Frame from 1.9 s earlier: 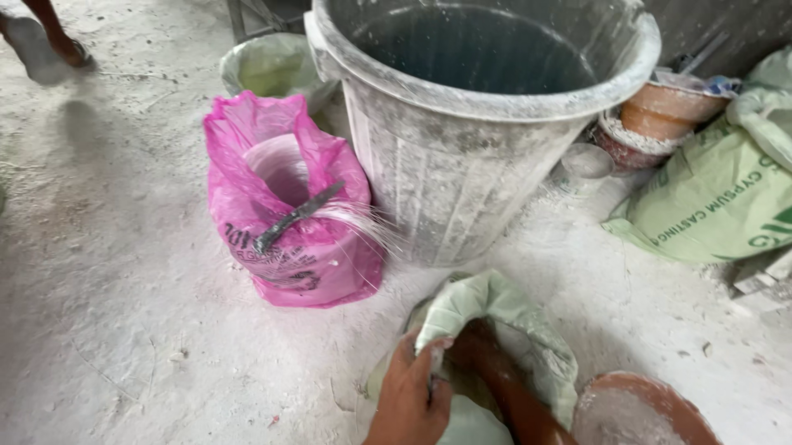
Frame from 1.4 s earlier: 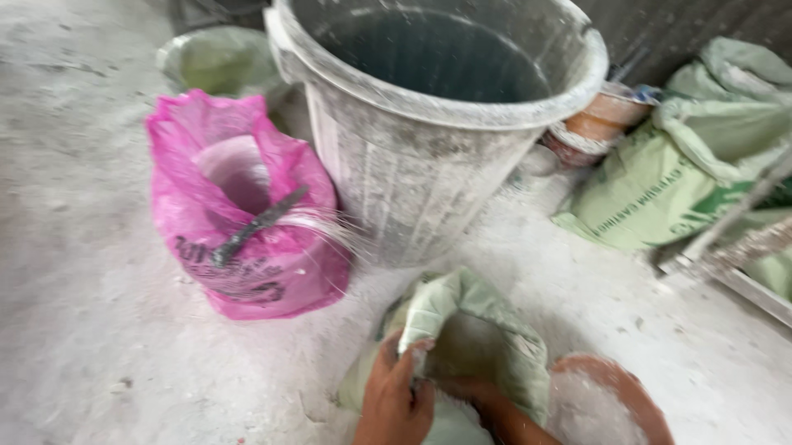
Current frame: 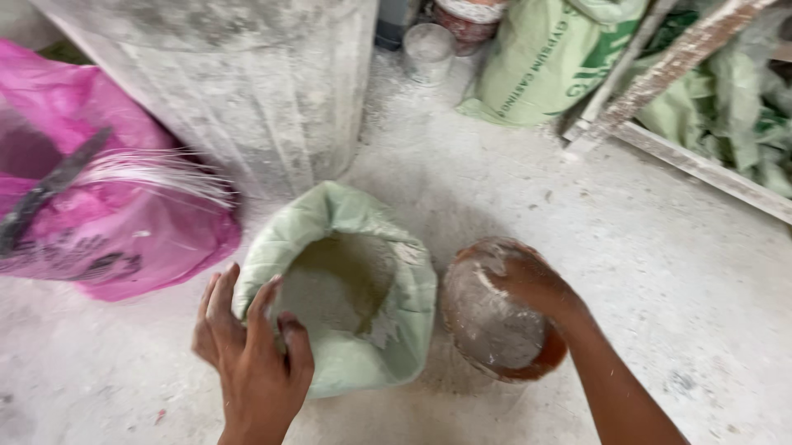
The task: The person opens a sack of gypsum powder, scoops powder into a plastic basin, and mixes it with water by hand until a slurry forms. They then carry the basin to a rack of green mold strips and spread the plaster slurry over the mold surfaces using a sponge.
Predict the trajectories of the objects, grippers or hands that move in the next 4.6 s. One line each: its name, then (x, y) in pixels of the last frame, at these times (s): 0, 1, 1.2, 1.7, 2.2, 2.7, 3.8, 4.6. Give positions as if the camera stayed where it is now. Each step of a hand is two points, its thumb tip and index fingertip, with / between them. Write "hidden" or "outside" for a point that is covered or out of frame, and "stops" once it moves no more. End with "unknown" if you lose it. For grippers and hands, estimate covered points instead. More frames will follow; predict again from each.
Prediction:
open green gypsum sack with rolled rim: (337, 292) (290, 243) (302, 248) (346, 266) (377, 276) (361, 279) (344, 272) (344, 272)
left hand: (285, 319)/(277, 278) (234, 258)/(247, 227) (252, 259)/(264, 231) (312, 283)/(305, 250) (383, 302)/(381, 270) (310, 289)/(310, 248) (409, 404)/(419, 376) (477, 364)/(464, 340)
right hand: (479, 272)/(462, 260) (300, 250)/(303, 247) (290, 290)/(287, 289) (368, 257)/(347, 259) (527, 268)/(513, 274) (380, 277)/(359, 268) (468, 248)/(441, 248) (525, 310)/(514, 309)

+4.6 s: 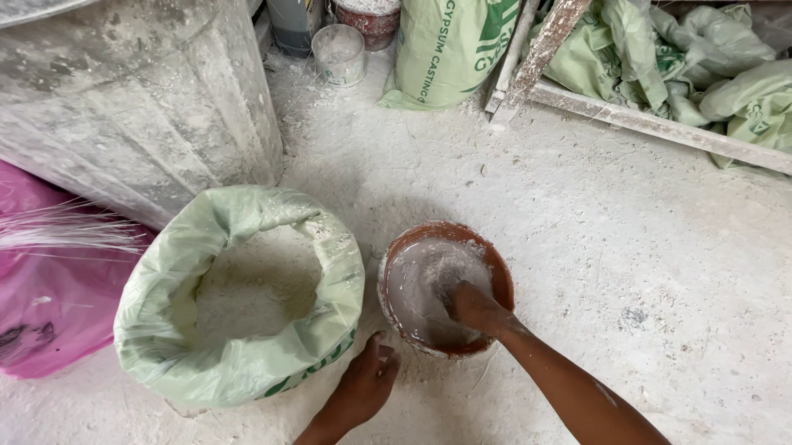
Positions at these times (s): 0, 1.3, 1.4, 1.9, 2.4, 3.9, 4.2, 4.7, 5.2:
orange plastic basin: (444, 289) (751, 220) (743, 188) outside outside outside outside outside outside
left hand: (397, 357)/(386, 335) outside outside outside outside outside outside outside outside

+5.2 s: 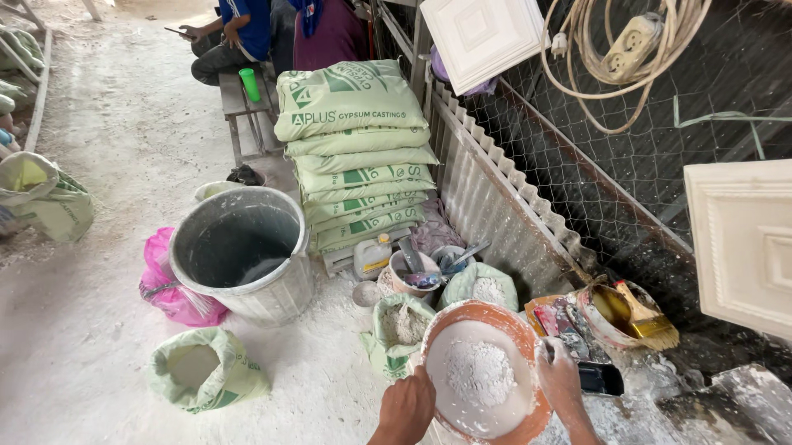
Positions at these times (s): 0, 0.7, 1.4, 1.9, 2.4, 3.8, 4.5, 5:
left hand: (428, 385)/(420, 384) (439, 398)/(417, 383) (422, 405)/(412, 391) (430, 405)/(408, 395) (422, 401)/(408, 395) (357, 306)/(363, 315) (406, 305)/(411, 309) (433, 344)/(422, 334)
right hand: (541, 346)/(545, 340) (549, 349)/(549, 352) (545, 353)/(543, 357) (545, 357)/(544, 362) (545, 354)/(544, 360) stops

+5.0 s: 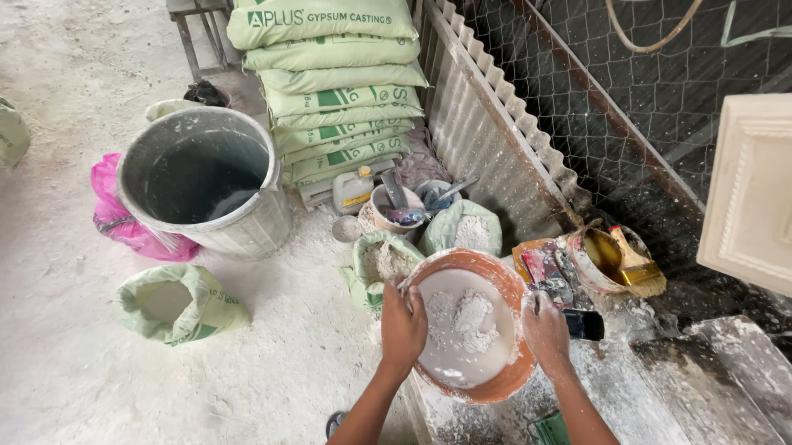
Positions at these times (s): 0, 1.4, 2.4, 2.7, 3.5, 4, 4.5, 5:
left hand: (415, 289)/(403, 278) (410, 285)/(392, 279) (416, 271)/(402, 261) stops
right hand: (530, 298)/(532, 299) (522, 288)/(530, 280) (519, 297)/(522, 284) (515, 303)/(517, 292) (477, 285)/(471, 284) (467, 293)/(463, 295) (454, 350)/(456, 351) (456, 293)/(453, 297)

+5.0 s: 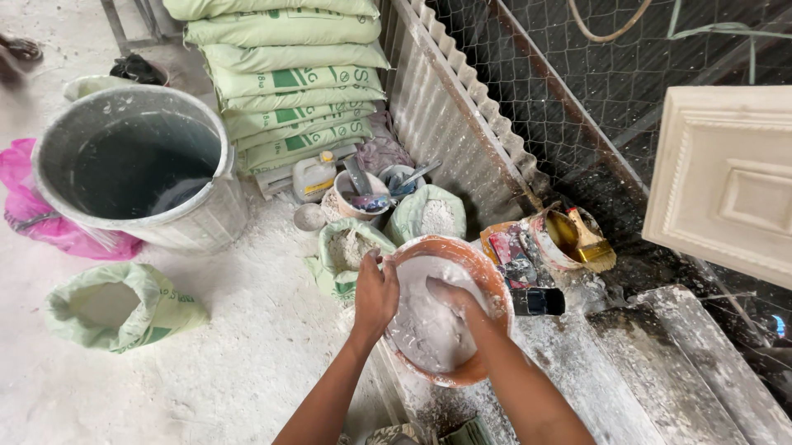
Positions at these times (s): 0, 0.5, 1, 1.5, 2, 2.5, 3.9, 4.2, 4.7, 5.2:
right hand: (425, 277)/(422, 281) (423, 282)/(419, 287) (415, 333)/(427, 331) (436, 317)/(433, 321) (413, 310)/(412, 313) (429, 307)/(425, 309) (434, 313)/(435, 310) (436, 305)/(434, 302) (419, 311)/(419, 309) (414, 305)/(414, 304)

